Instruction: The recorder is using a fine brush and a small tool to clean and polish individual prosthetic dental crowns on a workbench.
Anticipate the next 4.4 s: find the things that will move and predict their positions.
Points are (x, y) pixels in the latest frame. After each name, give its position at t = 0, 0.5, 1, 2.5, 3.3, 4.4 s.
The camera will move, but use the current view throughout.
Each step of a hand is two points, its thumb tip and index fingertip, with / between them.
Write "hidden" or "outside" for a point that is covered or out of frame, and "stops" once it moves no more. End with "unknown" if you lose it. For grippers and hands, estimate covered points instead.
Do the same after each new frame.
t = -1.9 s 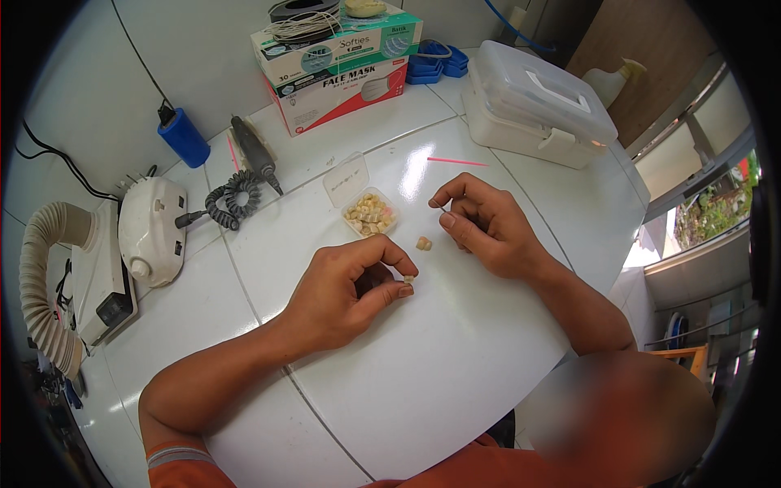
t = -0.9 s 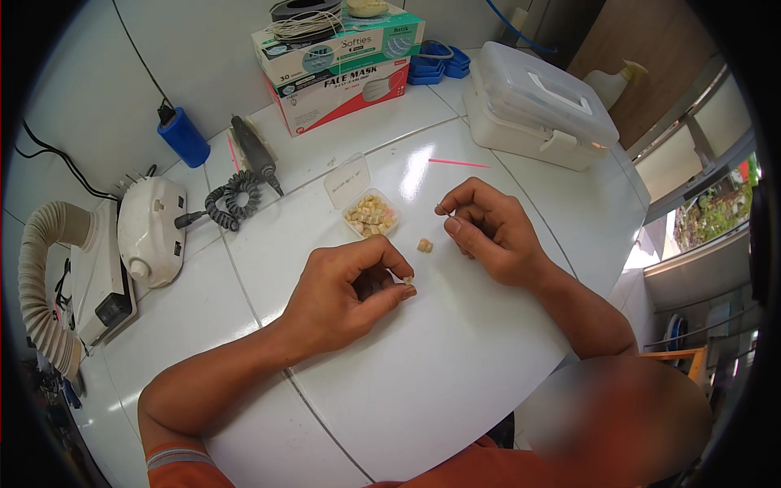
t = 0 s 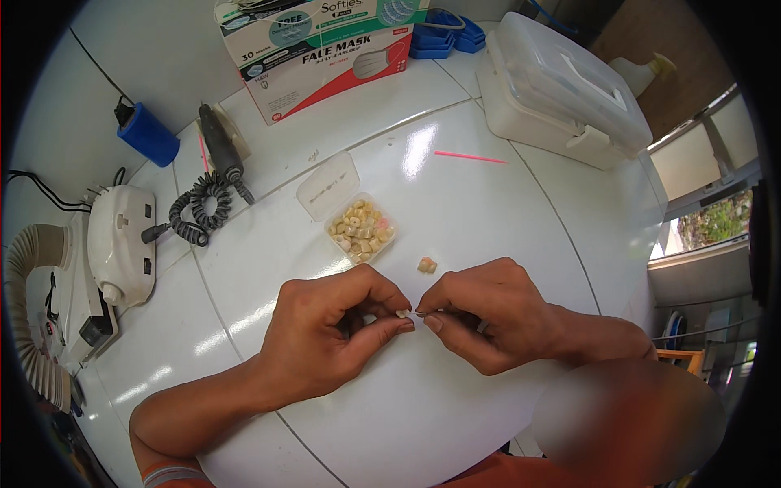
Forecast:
small ivory dental crown: (402, 314) (401, 321) (403, 326) (397, 331) stops
small thin metal tool: (419, 314) (414, 323) (414, 325) (411, 326) stops
left hand: (399, 324)/(392, 310) (400, 330)/(391, 314) (402, 333)/(394, 317) (390, 338)/(379, 325) stops

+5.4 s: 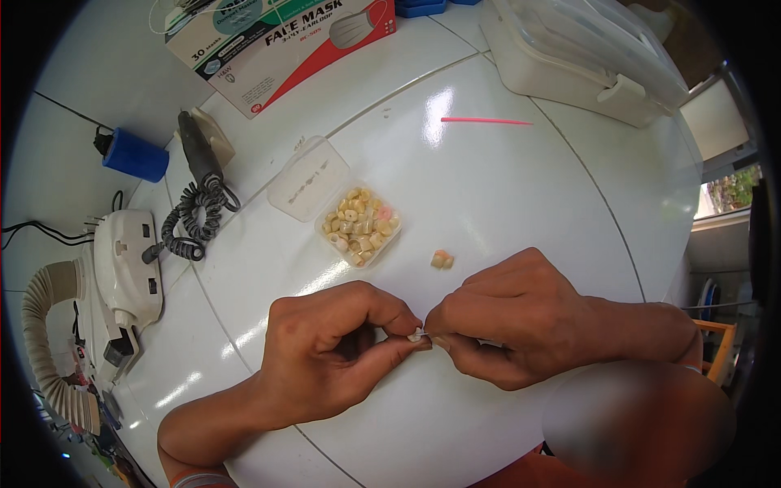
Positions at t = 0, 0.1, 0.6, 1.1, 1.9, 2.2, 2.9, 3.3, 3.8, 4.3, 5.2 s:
right hand: (458, 332)/(449, 332) (458, 332)/(449, 332) (461, 334)/(452, 333) (459, 331)/(454, 333) (455, 334)/(466, 333) (460, 331)/(452, 333) (455, 335)/(470, 335) stops

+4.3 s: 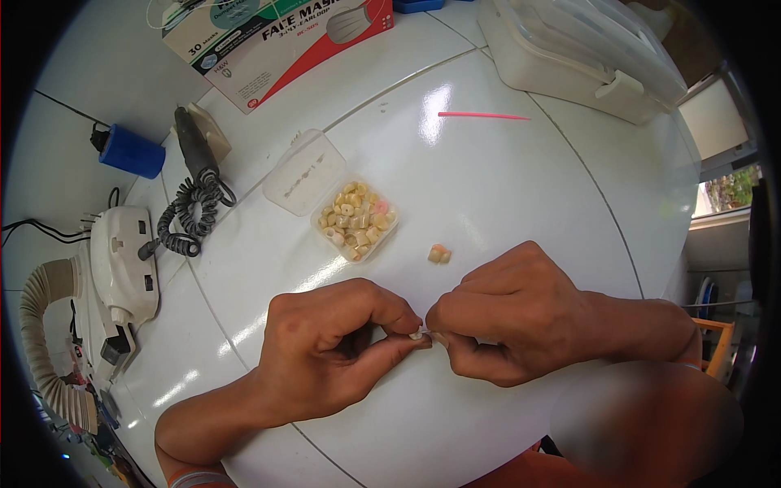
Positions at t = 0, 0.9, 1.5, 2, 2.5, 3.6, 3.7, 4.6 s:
small thin metal tool: (427, 333) (428, 334) (426, 334) (435, 332) (427, 334) (429, 335) (428, 335) (467, 312)

